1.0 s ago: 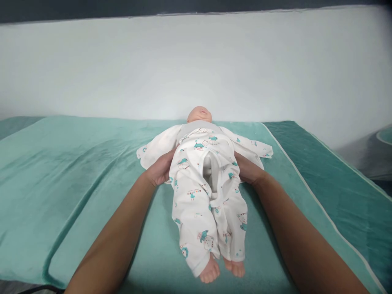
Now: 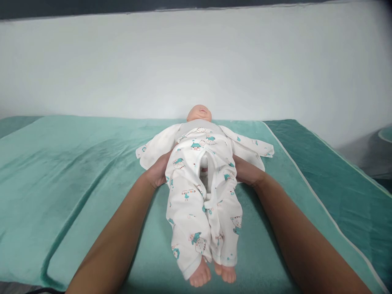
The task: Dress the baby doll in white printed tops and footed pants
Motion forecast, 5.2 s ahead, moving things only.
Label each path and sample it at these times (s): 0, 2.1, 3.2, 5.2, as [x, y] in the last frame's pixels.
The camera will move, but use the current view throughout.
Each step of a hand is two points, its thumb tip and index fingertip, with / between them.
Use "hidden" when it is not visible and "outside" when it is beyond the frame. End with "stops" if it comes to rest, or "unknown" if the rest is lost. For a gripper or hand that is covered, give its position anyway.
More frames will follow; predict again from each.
white printed baby pants: [202, 197] [204, 194] [202, 196] [201, 184]
right hand: [215, 174]/[209, 156] [215, 168]/[210, 156] [220, 136]/[224, 142] [216, 135]/[215, 133]

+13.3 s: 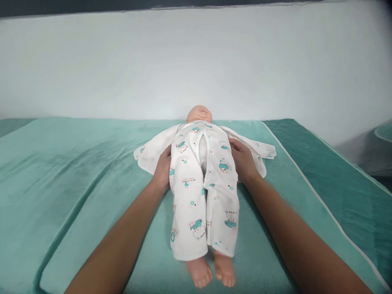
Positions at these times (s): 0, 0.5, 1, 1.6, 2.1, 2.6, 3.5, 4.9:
white printed baby pants: [203, 184] [203, 184] [200, 185] [200, 185] [201, 183] [201, 181] [202, 189] [201, 193]
left hand: [181, 157]/[184, 145] [180, 152]/[181, 142] [190, 124]/[189, 127] [188, 125]/[184, 128] [187, 126]/[190, 126] [180, 136]/[185, 131] [167, 175]/[169, 167] [166, 175]/[170, 167]
right hand: [223, 145]/[221, 141] [223, 145]/[223, 142] [215, 132]/[214, 133] [209, 126]/[213, 129] [208, 125]/[204, 127] [217, 145]/[213, 135] [211, 259]/[205, 251] [236, 268]/[229, 249]

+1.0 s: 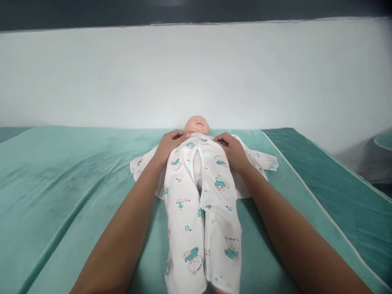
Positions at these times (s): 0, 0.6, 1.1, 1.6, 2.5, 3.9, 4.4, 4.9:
white printed baby pants: [201, 201] [201, 200] [202, 199] [202, 196] [203, 212] [202, 214] [204, 242] [203, 244]
left hand: [190, 136]/[189, 138] [188, 136]/[184, 140] [187, 137]/[189, 137] [179, 148]/[185, 142] [165, 191]/[167, 181] [164, 191]/[168, 181] stops
right hand: [216, 143]/[214, 144] [210, 136]/[214, 140] [208, 136]/[204, 138] [218, 157]/[213, 146] outside/[208, 288] outside/[236, 285] outside outside

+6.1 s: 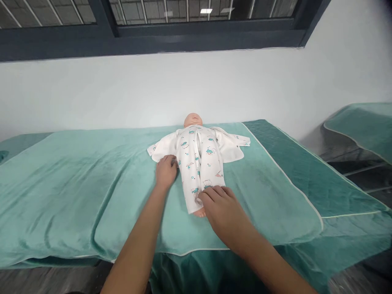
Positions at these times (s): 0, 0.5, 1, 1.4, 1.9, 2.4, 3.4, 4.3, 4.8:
white printed baby pants: [200, 164] [200, 164] [201, 164] [202, 160] [201, 159] [199, 159] [202, 166] [202, 159] [206, 157]
left hand: [174, 163]/[177, 158] [174, 162]/[177, 158] [174, 162]/[177, 158] [173, 161]/[176, 156] [189, 127]/[193, 126] [189, 126]/[187, 130] unknown
right hand: [209, 203]/[199, 203] [207, 205]/[197, 203] [205, 209]/[199, 210] [212, 195]/[211, 199] [197, 126]/[194, 124] [198, 125]/[201, 128] [217, 147]/[212, 140] [209, 162]/[206, 159] [209, 162]/[206, 160]

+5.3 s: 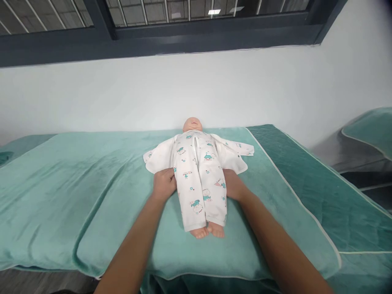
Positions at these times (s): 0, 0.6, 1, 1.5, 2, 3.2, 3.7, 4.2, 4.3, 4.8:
white printed baby top: [164, 154] [165, 151] [165, 150] [165, 150] [165, 149] [188, 149] [190, 152] [193, 152] stops
left hand: [175, 175]/[176, 181] [166, 170]/[172, 170] [166, 169]/[171, 170] [166, 169]/[172, 169] [166, 169]/[171, 169] [153, 165]/[148, 163] [170, 147]/[168, 151] [178, 138]/[182, 138] [183, 134]/[188, 132] [189, 129]/[192, 129]
right hand: [210, 184]/[214, 186] [224, 147]/[227, 143] [223, 143]/[227, 148] [218, 152]/[222, 151] [223, 144]/[228, 152] [190, 145]/[190, 135] [193, 140]/[190, 134] [206, 135]/[201, 133] [205, 136]/[201, 133] [199, 132]/[198, 134]

